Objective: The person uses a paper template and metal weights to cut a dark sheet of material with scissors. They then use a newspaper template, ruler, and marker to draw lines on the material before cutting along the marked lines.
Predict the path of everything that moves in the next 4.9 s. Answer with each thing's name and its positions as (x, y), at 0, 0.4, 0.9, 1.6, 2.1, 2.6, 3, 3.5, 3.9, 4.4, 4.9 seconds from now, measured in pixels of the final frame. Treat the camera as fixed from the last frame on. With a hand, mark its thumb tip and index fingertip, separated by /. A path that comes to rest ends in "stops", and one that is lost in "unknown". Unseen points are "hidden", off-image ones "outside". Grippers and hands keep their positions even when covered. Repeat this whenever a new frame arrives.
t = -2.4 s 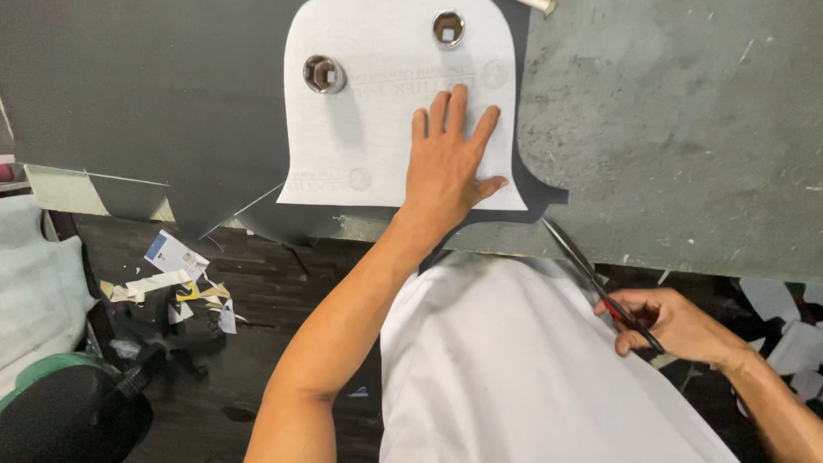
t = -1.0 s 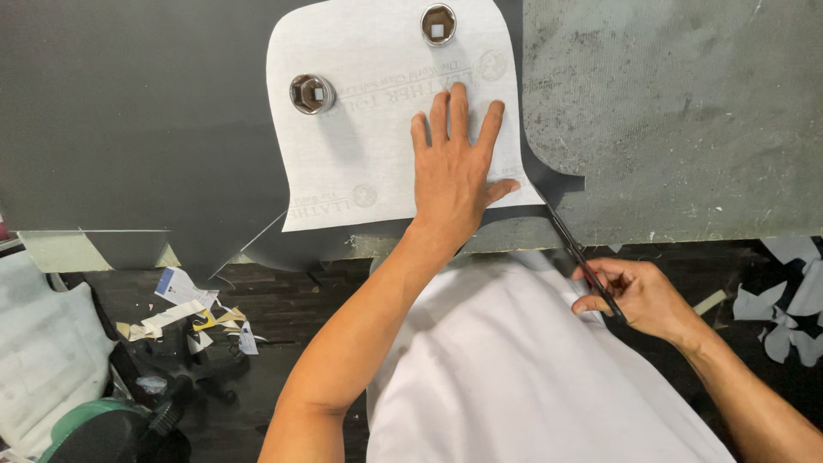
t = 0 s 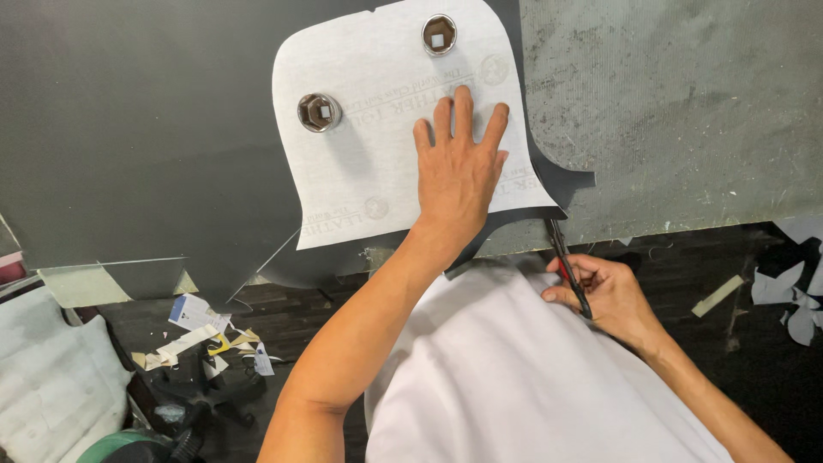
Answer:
red and black scissors: (562, 251) (547, 239) (542, 232) (544, 214) (548, 184) (554, 173) (556, 163) (562, 140) (575, 123) (574, 111) (576, 104)
left hand: (499, 156)/(500, 105) (495, 152)/(504, 108) (491, 145)/(508, 106) (501, 152)/(501, 96) (507, 152)/(499, 93) (514, 153)/(504, 92) (515, 152)/(505, 93) (520, 152)/(513, 94) (525, 150)/(518, 87) (531, 153)/(517, 97) (523, 151)/(510, 101)
right hand: (544, 298)/(550, 276) (528, 293)/(535, 276) (517, 280)/(525, 266) (517, 259)/(530, 247) (522, 238)/(530, 222) (532, 226)/(537, 211) (538, 214)/(542, 198) (544, 196)/(552, 188) (567, 179)/(574, 167) (582, 165)/(580, 156) (589, 157)/(585, 146)

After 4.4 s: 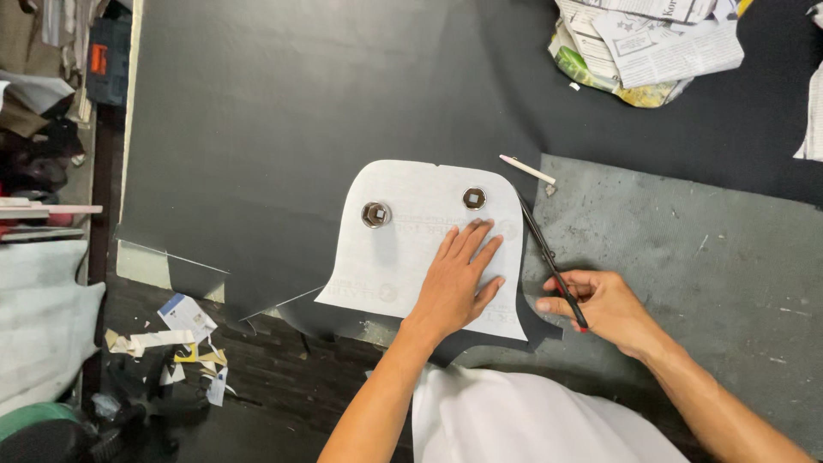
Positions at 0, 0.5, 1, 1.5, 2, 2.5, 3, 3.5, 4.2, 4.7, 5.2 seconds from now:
red and black scissors: (549, 260) (553, 254) (557, 247) (570, 230) (567, 211) (557, 193) (534, 188) (531, 184) (527, 182) (538, 145) (533, 187)
narrow metal socket: (473, 198) (473, 198) (473, 198) (473, 198) (473, 198) (473, 198) (473, 198) (473, 198) (455, 207) (467, 204) (467, 204)
left hand: (499, 281)/(499, 237) (494, 278)/(493, 238) (492, 276)/(492, 238) (489, 275)/(490, 239) (402, 205)/(353, 182) (402, 207)/(352, 190) (398, 205)/(359, 190) (471, 207)/(427, 175) (469, 210)/(445, 199) (475, 226)/(448, 193) (482, 228)/(448, 188)
right hand: (542, 305)/(547, 296) (550, 300)/(554, 289) (555, 292)/(563, 282) (577, 277)/(587, 264) (581, 260)/(591, 240) (578, 237)/(588, 212) (556, 233)/(565, 210) (553, 230)/(561, 206) (552, 223)/(560, 201) (587, 158)/(575, 146) (557, 222)/(566, 214)

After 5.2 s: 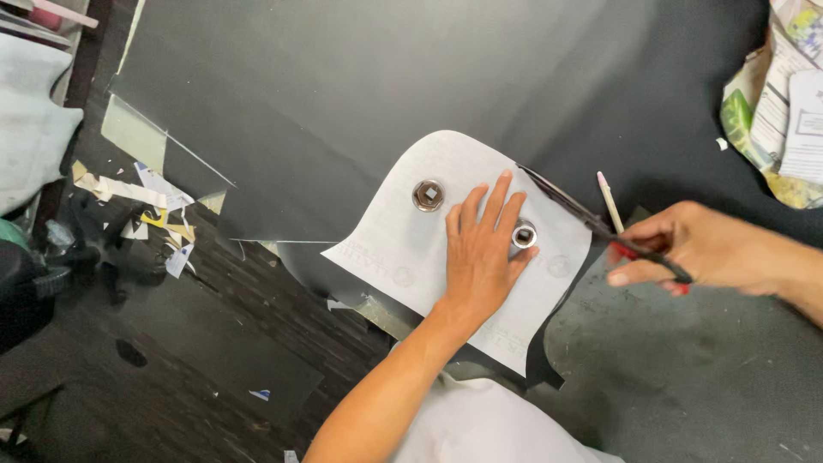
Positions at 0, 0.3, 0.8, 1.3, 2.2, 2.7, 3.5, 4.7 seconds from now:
red and black scissors: (601, 229) (578, 244) (595, 211) (578, 190) (579, 141) (588, 101) (554, 54) (528, 51)
left hand: (532, 252)/(521, 196) (533, 251)/(523, 194) (466, 203)/(413, 156) (470, 192)/(440, 170) (476, 177)/(443, 158) (470, 171)/(442, 161) (464, 159)/(436, 147) (467, 196)/(425, 173)
right hand: (612, 281)/(617, 271) (575, 284)/(583, 297) (600, 271)/(607, 247) (586, 250)/(605, 226) (603, 194)/(617, 165) (633, 137)/(625, 114) (613, 53)/(578, 49) (584, 39)/(563, 44)

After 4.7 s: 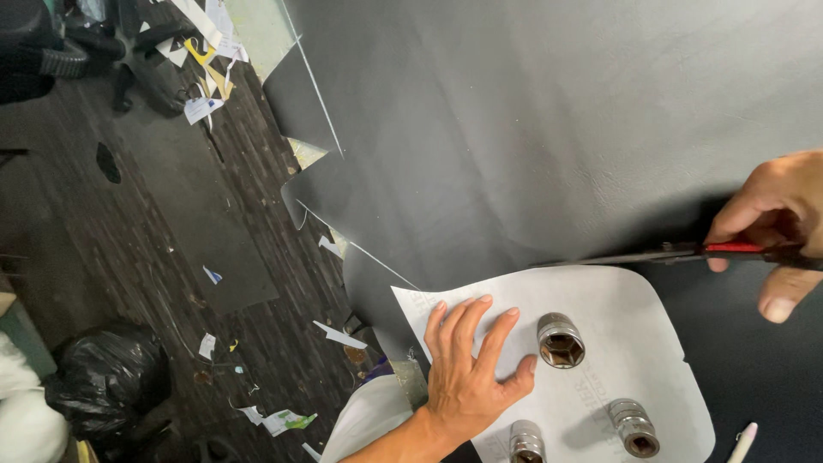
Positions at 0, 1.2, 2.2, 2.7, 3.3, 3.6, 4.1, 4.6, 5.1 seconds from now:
red and black scissors: (688, 252) (662, 256) (588, 284) (559, 308) (526, 320) (511, 319) (493, 315) (472, 315) (387, 312)
left hand: (532, 358)/(511, 313) (533, 360)/(510, 316) (532, 358)/(505, 330) (533, 358)/(504, 326) (532, 358)/(498, 333) stops
right hand: (766, 313)/(722, 271) (740, 320)/(704, 271) (643, 349)/(666, 306) (595, 379)/(604, 343) (551, 403)/(576, 364) (528, 402)/(544, 348) (508, 399)/(540, 353) (494, 391)/(515, 348) (429, 377)/(425, 335)

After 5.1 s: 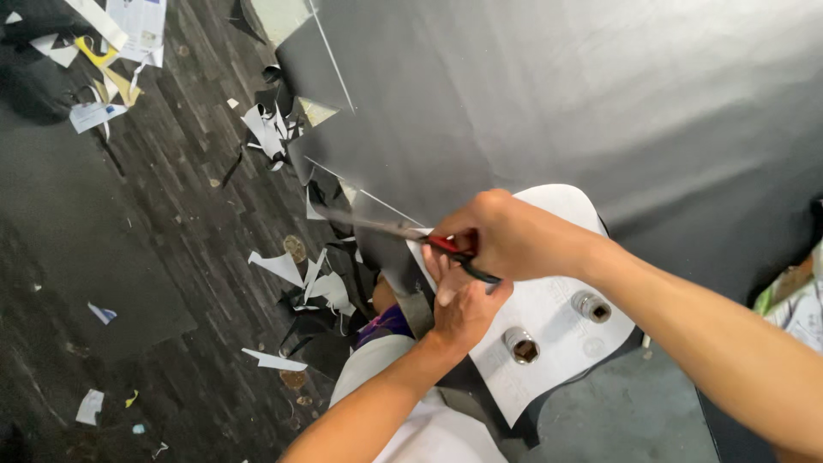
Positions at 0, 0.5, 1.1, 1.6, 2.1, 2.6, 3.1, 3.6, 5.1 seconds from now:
red and black scissors: (414, 235) (605, 390) (555, 456) (545, 435) (548, 430) (547, 427) (547, 426) (543, 415) (526, 367)
jagged dark offcut strip: hidden hidden (479, 323) (472, 313) (477, 314) (476, 313) (469, 311) (470, 310) (467, 301)
left hand: (506, 273)/(491, 253) (498, 290)/(501, 275) (516, 375)/(529, 360) (512, 375)/(534, 366) (516, 375)/(536, 365) (517, 375)/(534, 364) (515, 382)/(508, 372) stops
right hand: (461, 278)/(448, 250) (588, 441)/(595, 421) outside outside/(540, 462) outside/(544, 462) outside/(544, 462) outside/(543, 461) outside/(540, 449) (516, 423)/(525, 403)

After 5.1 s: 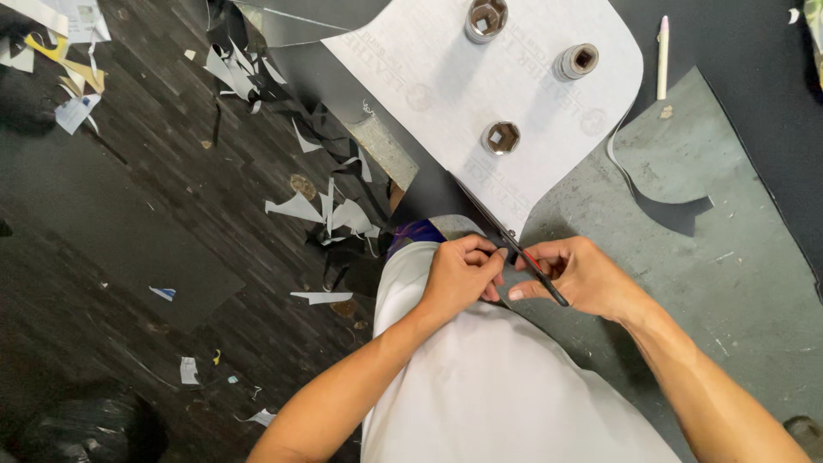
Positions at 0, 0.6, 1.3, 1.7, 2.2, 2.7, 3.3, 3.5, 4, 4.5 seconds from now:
red and black scissors: (511, 239) (487, 211) (468, 195) (452, 177) (442, 163) (428, 147) (411, 134) (412, 133) (395, 115) (466, 138)
jagged dark offcut strip: (435, 195) (435, 196) (432, 201) (431, 203) (430, 207) (424, 213) (430, 216) (432, 217) (434, 218) (216, 176)
left hand: (505, 255)/(502, 259) (504, 262)/(503, 257) (506, 258)/(504, 265) (511, 257)/(506, 263) (512, 257)/(510, 265) (516, 259)/(513, 269) (516, 260)/(512, 271) (516, 261)/(511, 271) (504, 262)/(500, 268) (259, 194)/(231, 167)
right hand: (512, 295)/(522, 277) (493, 266)/(500, 253) (466, 244)/(480, 236) (451, 232)/(469, 220) (436, 217)/(458, 204) (422, 200)/(445, 192) (401, 185)/(426, 178) (398, 181)/(423, 179) (394, 181)/(419, 170) (429, 171)/(436, 179)

